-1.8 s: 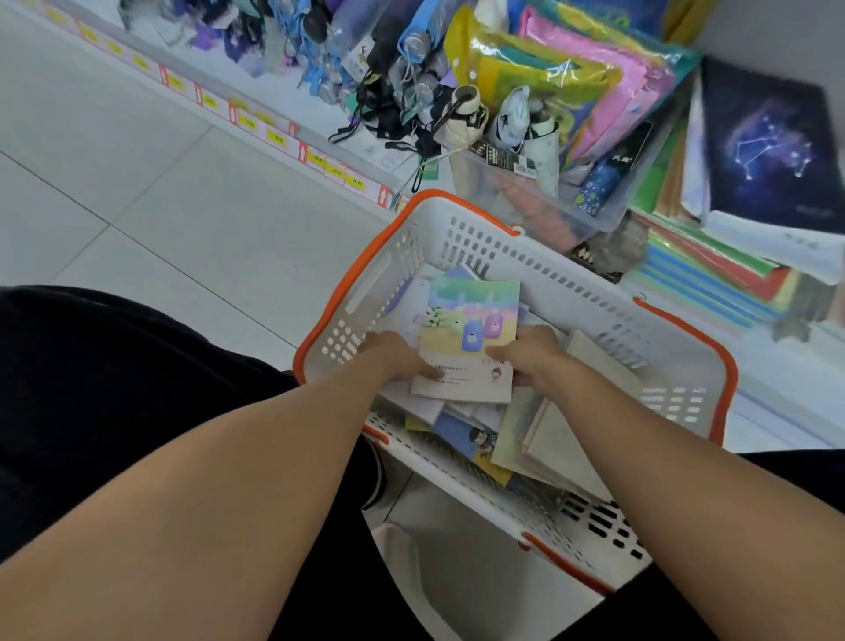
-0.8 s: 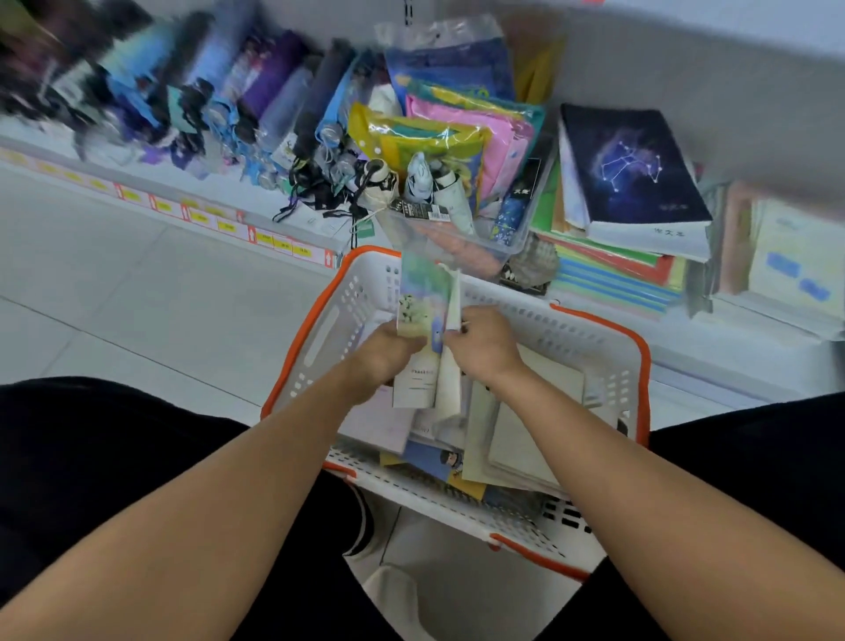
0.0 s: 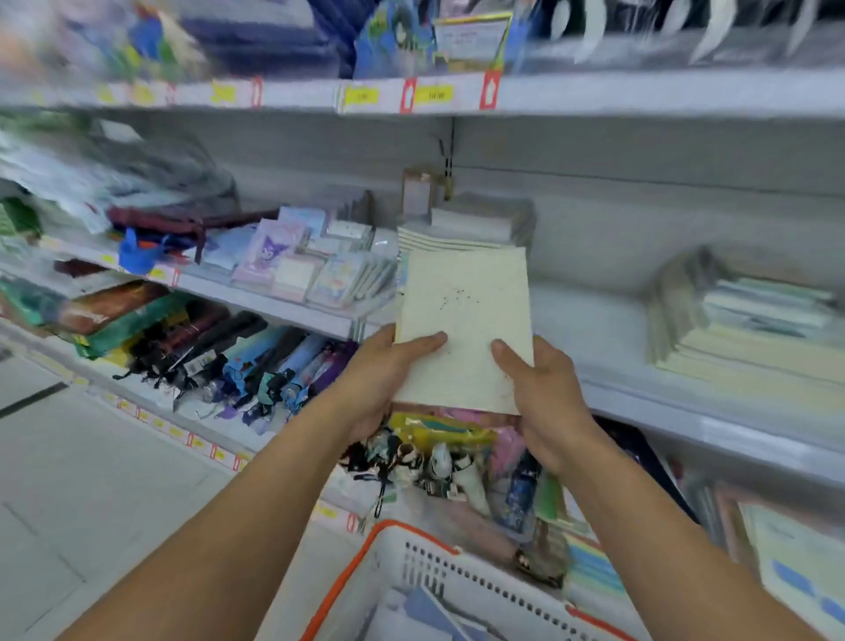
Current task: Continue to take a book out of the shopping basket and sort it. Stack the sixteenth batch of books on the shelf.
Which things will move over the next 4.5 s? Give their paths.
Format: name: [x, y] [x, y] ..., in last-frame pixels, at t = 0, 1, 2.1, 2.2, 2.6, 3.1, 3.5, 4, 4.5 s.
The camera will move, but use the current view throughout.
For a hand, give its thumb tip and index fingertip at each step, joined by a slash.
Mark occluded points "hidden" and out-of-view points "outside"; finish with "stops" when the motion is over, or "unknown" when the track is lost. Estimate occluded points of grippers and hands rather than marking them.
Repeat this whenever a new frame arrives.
plain cream notebook: [462, 328] [484, 191] hidden hidden hidden hidden hidden hidden hidden
peach floral notebook: hidden hidden hidden hidden outside outside outside [435, 614] [471, 305]
left hand: [443, 340]/[442, 337] [454, 204]/[439, 208] outside outside outside outside outside [432, 613]/[433, 592] [427, 320]/[437, 326]
right hand: [497, 340]/[488, 334] [492, 218]/[514, 225] outside outside outside outside outside [455, 607]/[480, 584] [496, 308]/[498, 290]

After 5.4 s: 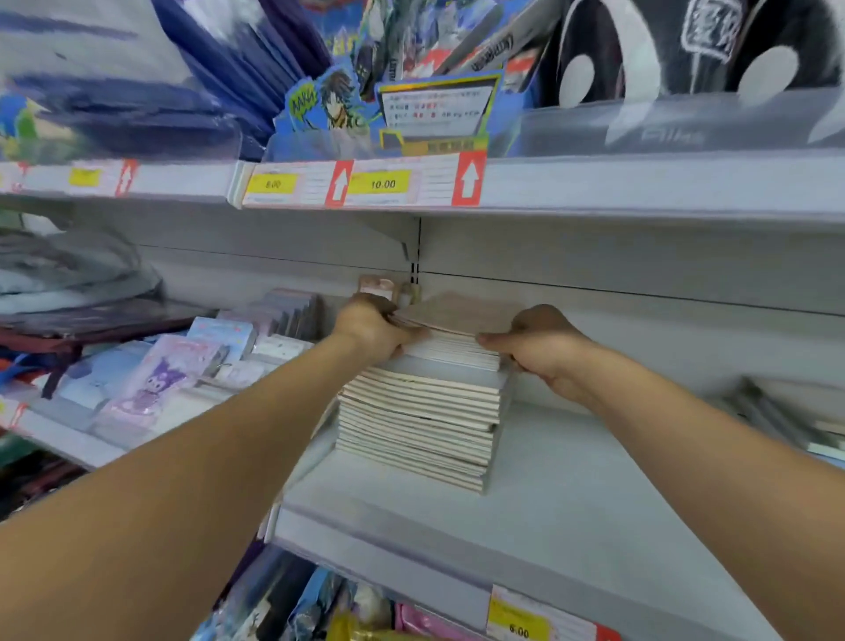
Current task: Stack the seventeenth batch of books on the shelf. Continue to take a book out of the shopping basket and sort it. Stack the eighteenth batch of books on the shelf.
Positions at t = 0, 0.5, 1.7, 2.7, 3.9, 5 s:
pale pink illustrated notebook: hidden hidden outside outside [453, 307] hidden
left hand: [429, 330]/[410, 321] [422, 342]/[400, 324] outside outside [404, 317]/[405, 305] outside
right hand: [476, 339]/[506, 344] [502, 347]/[524, 334] outside outside [469, 322]/[483, 329] outside

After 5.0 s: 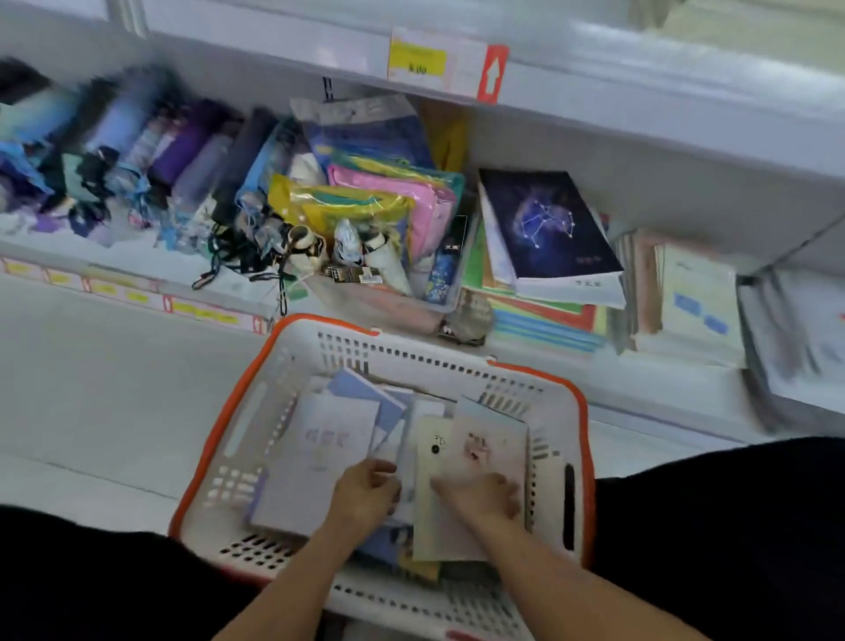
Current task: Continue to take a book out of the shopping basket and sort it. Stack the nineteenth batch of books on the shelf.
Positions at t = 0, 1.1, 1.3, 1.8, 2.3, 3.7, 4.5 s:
pale pink illustrated notebook: [478, 476] [370, 424] [366, 437] [336, 441] hidden hidden hidden
light blue illustrated notebook: [502, 420] [482, 465] [480, 466] [416, 422] [341, 291] outside hidden
pale yellow illustrated notebook: [432, 489] [432, 489] [432, 489] [432, 489] [432, 489] hidden [456, 484]
left hand: [397, 482]/[393, 479] [360, 434]/[364, 421] [355, 447]/[358, 433] [337, 430]/[350, 436] [310, 308]/[314, 288] outside [397, 479]/[396, 467]
right hand: [431, 476]/[498, 478] [446, 462]/[513, 461] [452, 486]/[507, 481] [434, 419]/[430, 408] [385, 308]/[375, 258] outside [395, 495]/[483, 466]

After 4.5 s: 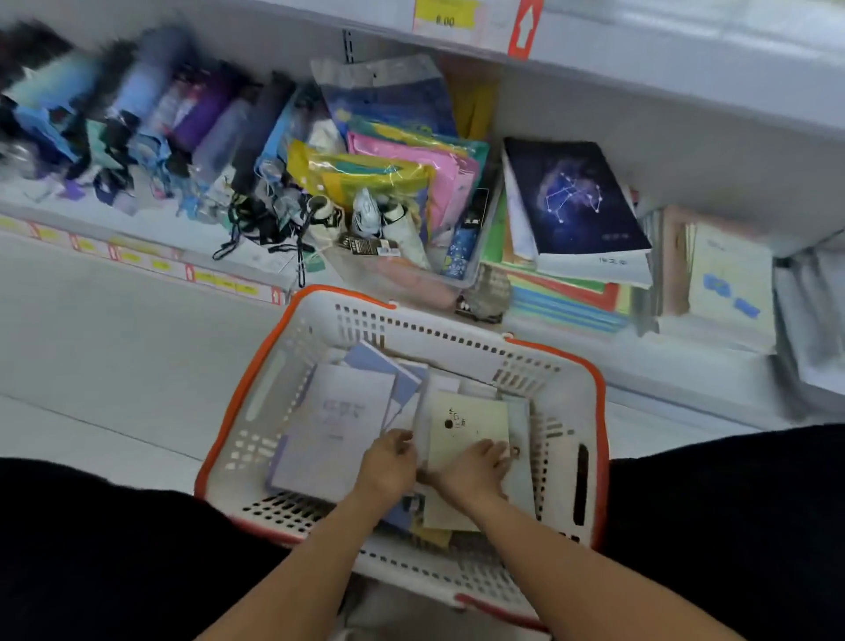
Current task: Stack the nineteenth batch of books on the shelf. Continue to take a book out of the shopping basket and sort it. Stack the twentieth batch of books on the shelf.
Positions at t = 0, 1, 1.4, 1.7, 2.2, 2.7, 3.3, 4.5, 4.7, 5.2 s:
pale yellow illustrated notebook: [467, 456] [363, 410] [369, 401] hidden hidden hidden hidden hidden hidden hidden
light blue illustrated notebook: [520, 463] [478, 461] [411, 421] [365, 416] [366, 68] hidden outside hidden hidden hidden
lavender-white notebook with grey lettering: [335, 432] [335, 432] [335, 432] [335, 432] [335, 432] hidden hidden [339, 428] [342, 432] [308, 339]
white notebook with blue band: hidden hidden hidden hidden hidden hidden hidden [377, 370] [377, 370] [347, 408]
left hand: [410, 448]/[409, 437] [356, 401]/[360, 393] [369, 397]/[378, 391] [361, 370]/[383, 371] [307, 122]/[334, 106] outside outside [311, 418]/[293, 409] [324, 422]/[307, 417] [284, 359]/[283, 342]
right hand: [407, 463]/[495, 440] [425, 492]/[491, 446] [406, 414]/[401, 388] [339, 447]/[352, 407] [438, 126]/[429, 79] outside outside [350, 419]/[388, 431] [349, 430]/[379, 431] [387, 394]/[387, 414]

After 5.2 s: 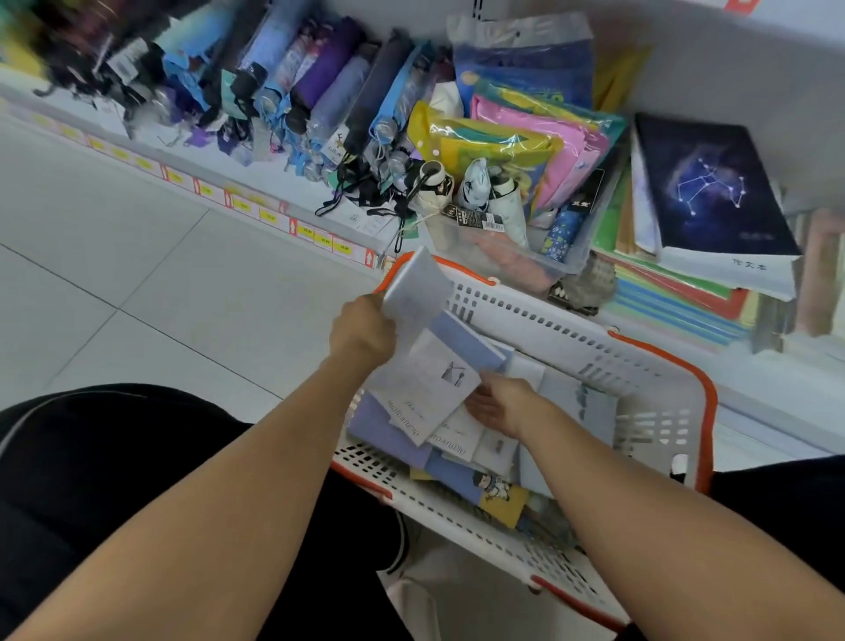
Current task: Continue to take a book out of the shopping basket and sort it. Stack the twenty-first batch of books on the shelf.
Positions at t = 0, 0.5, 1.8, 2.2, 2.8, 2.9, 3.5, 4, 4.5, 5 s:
lavender-white notebook with grey lettering: [412, 304] [401, 341] hidden hidden hidden hidden hidden hidden hidden hidden
white notebook with blue band: [436, 377] [496, 322] hidden outside outside hidden hidden hidden hidden hidden
white notebook with blue band: hidden [441, 422] hidden hidden hidden hidden [456, 389] [458, 346] [405, 318] [384, 321]
purple notebook: [383, 430] [383, 430] [383, 430] [383, 430] [383, 430] [383, 430] [383, 430] [383, 430] [383, 430] [450, 392]
left hand: [387, 320]/[385, 304] [396, 333]/[397, 319] outside outside outside outside [425, 404]/[383, 401] [439, 375]/[433, 366] [369, 352]/[369, 342] [363, 357]/[359, 346]
right hand: [474, 370]/[470, 390] [542, 289]/[534, 275] unknown

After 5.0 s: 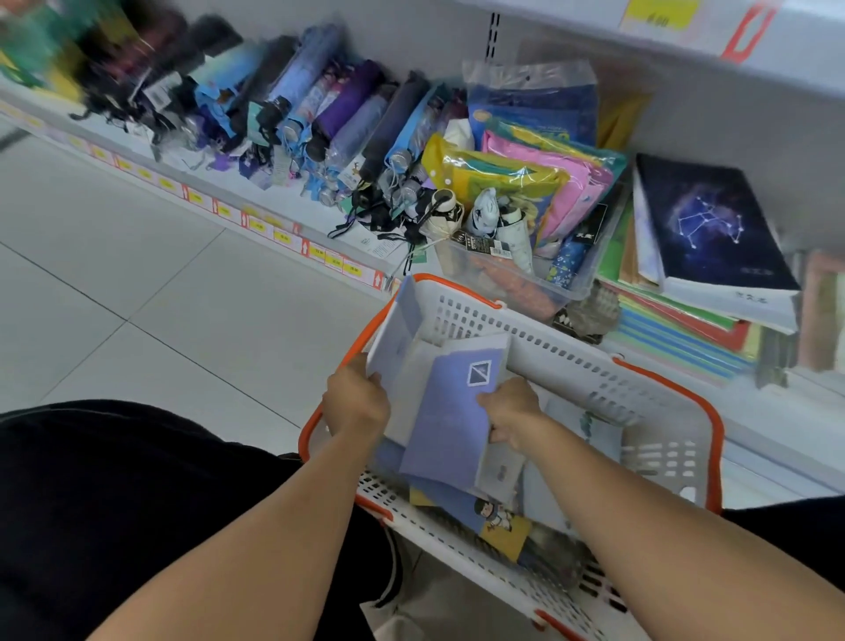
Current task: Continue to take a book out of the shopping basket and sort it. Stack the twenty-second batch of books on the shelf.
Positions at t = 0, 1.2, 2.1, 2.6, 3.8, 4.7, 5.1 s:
white notebook with blue band: [393, 337] [437, 386] hidden hidden hidden hidden hidden
purple notebook: [456, 412] [582, 429] hidden outside hidden hidden hidden
white notebook with purple-framed photos: hidden [518, 454] hidden hidden [498, 418] [493, 345] outside
left hand: [371, 372]/[367, 362] [411, 393]/[410, 380] outside outside [470, 377]/[425, 356] [487, 400]/[490, 364] [565, 26]/outside
right hand: [474, 400]/[476, 407] [554, 392]/[544, 385] outside outside [509, 401]/[524, 408] [518, 352]/[508, 333] outside

